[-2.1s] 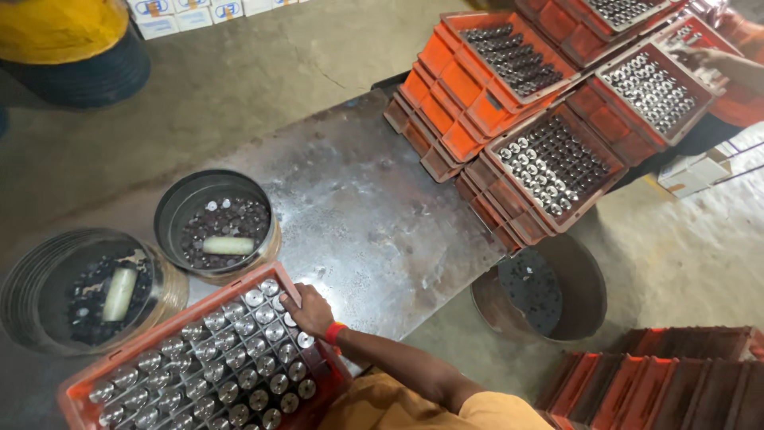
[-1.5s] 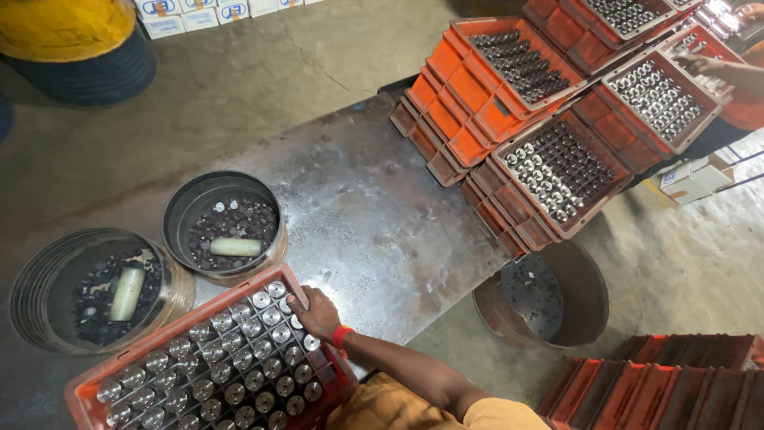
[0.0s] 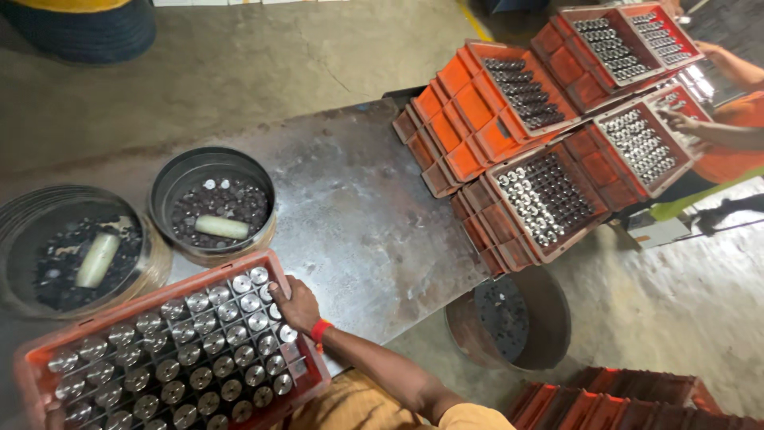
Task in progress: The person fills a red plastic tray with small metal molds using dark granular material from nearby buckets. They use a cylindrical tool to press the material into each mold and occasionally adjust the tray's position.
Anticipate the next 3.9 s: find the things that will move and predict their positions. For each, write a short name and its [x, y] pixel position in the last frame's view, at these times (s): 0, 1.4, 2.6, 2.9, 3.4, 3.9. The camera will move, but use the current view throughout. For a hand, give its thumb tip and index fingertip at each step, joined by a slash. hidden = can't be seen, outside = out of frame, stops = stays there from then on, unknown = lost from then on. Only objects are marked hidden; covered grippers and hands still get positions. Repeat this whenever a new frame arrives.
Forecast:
red plastic tray of metal molds: [177, 358] [184, 372] [167, 373] stops
left hand: [63, 358]/[63, 372] [57, 394]/[62, 425] outside outside outside outside
right hand: [270, 284]/[278, 280] [281, 278]/[294, 261] [168, 168]/[187, 169] [159, 200]/[176, 174] [154, 211]/[160, 183] [154, 164]/[171, 169]

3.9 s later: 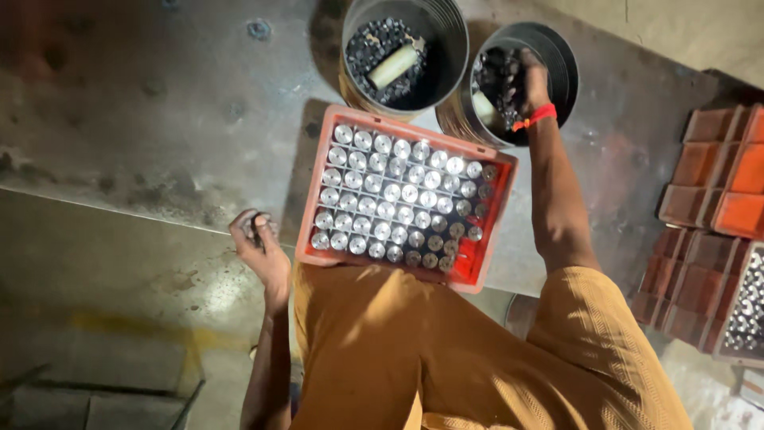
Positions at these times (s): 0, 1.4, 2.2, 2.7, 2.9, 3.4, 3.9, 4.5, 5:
handful of small dark discs: [254, 226] [282, 252] [358, 231] [339, 235] [293, 237] [290, 245] [293, 238] [308, 235] [299, 228]
left hand: [259, 217]/[252, 211] [291, 239]/[283, 232] [359, 204]/[378, 204] [335, 215]/[345, 214] [282, 217]/[293, 218] [284, 225]/[299, 218] [283, 219]/[301, 221] [313, 228]/[313, 206] [298, 211]/[306, 209]
right hand: [518, 24]/[516, 34] [474, 118]/[464, 121] [357, 211]/[351, 212] [359, 211]/[360, 204] [337, 239]/[341, 231] [312, 246]/[315, 239] [338, 229]/[345, 220] [330, 224]/[325, 216] [330, 200]/[338, 197]

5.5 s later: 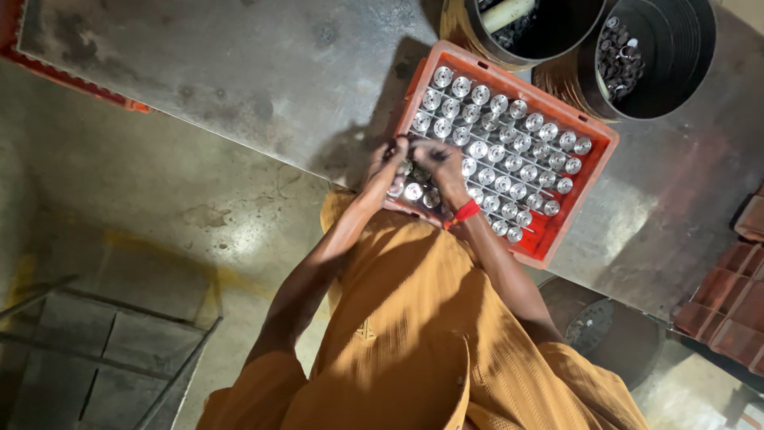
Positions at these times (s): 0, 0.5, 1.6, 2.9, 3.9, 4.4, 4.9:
handful of small dark discs: [395, 160] [384, 165] [396, 165] [396, 180] [396, 185] [404, 177] [400, 174]
left hand: [403, 143]/[403, 148] [380, 140]/[394, 146] [393, 138]/[398, 153] [393, 153]/[405, 168] [396, 166]/[403, 164] [411, 168]/[417, 159] [399, 156]/[403, 156]
right hand: [413, 152]/[414, 146] [423, 117]/[429, 112] [408, 149]/[406, 136] [425, 181]/[430, 170] [435, 180]/[439, 174] [427, 173]/[425, 166] [434, 151]/[441, 148]

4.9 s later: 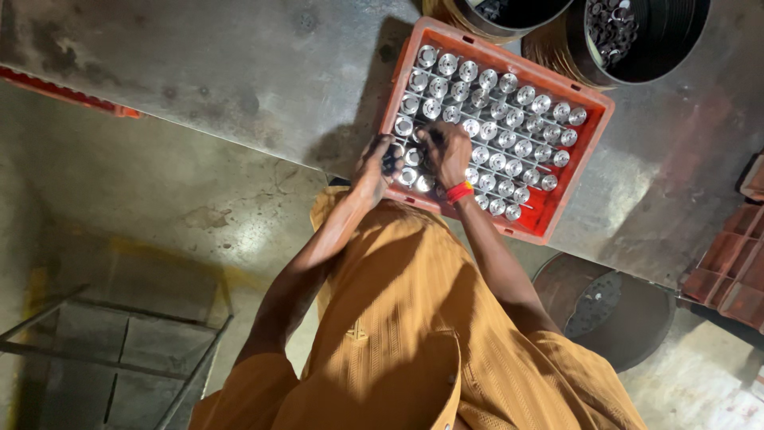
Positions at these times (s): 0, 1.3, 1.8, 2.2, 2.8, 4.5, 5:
handful of small dark discs: [390, 158] [402, 140] [396, 124] hidden hidden hidden hidden
left hand: [388, 139]/[391, 139] [410, 132]/[408, 115] [354, 104]/[401, 97] [372, 94]/[417, 95] [357, 95]/[380, 81] unknown
right hand: [422, 131]/[429, 128] [415, 134]/[410, 131] [436, 76]/[444, 73] [410, 127]/[415, 113] [439, 54]/[449, 52] outside [565, 81]/[548, 88]

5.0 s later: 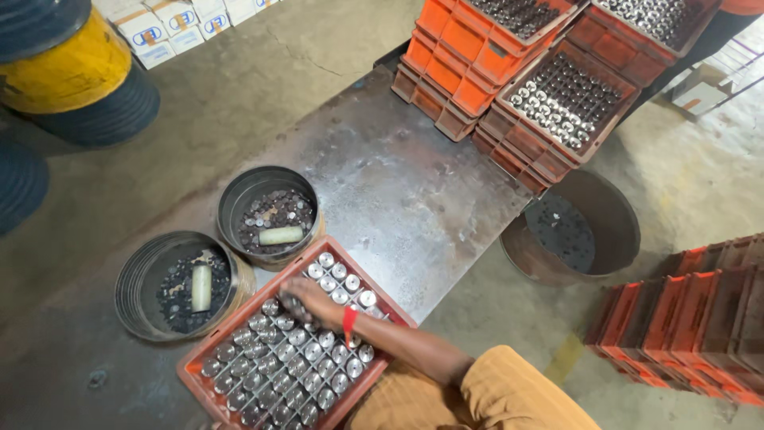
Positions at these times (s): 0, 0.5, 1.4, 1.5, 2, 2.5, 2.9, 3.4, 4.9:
handful of small dark discs: [296, 308] [278, 427] outside outside outside [306, 429] outside [304, 426] [289, 426]
left hand: [222, 375]/[218, 379] [258, 405]/[272, 391] outside outside [287, 420]/[297, 413] [293, 415]/[305, 411] [281, 423]/[293, 412] [291, 408]/[301, 406] [267, 413]/[271, 394]
right hand: [281, 283]/[281, 295] outside/[263, 421] [318, 422]/[321, 410] [315, 418]/[317, 407] [310, 397]/[306, 387] [298, 396]/[296, 389] [294, 384]/[292, 374] [299, 402]/[293, 396] [259, 346]/[258, 337]

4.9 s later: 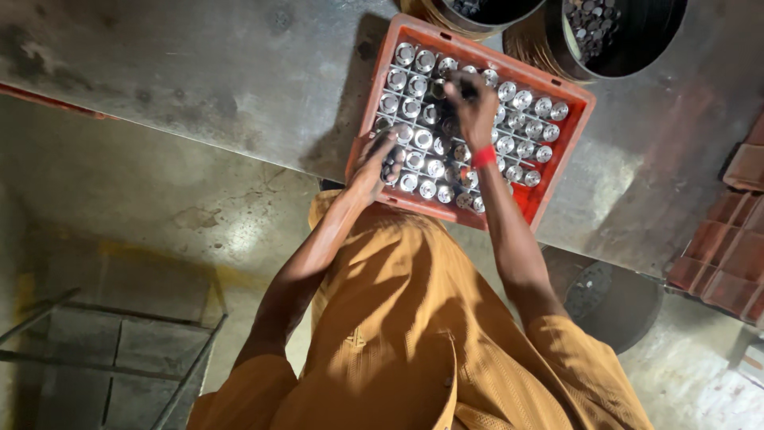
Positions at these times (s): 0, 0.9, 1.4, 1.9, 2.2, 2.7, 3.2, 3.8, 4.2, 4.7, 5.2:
handful of small dark discs: [390, 164] [379, 165] [399, 173] [406, 180] [396, 181] [397, 180] [395, 185] [378, 171] [381, 168] stops
left hand: [394, 138]/[404, 130] [381, 141]/[393, 143] [399, 155]/[406, 156] [414, 166]/[420, 162] [408, 168]/[413, 163] [402, 162]/[415, 162] [411, 171]/[420, 157] [383, 152]/[387, 156] [381, 148]/[389, 151] [388, 148]/[396, 153] [388, 147]/[397, 151]
right hand: [442, 90]/[447, 82] [455, 67]/[455, 65] [434, 187]/[437, 180] [434, 182]/[432, 178] [431, 179]/[433, 172] [420, 166]/[422, 160] [414, 182]/[403, 170] [437, 167]/[440, 159] [446, 159]/[448, 152] [443, 142]/[441, 134] [498, 70]/[514, 45]

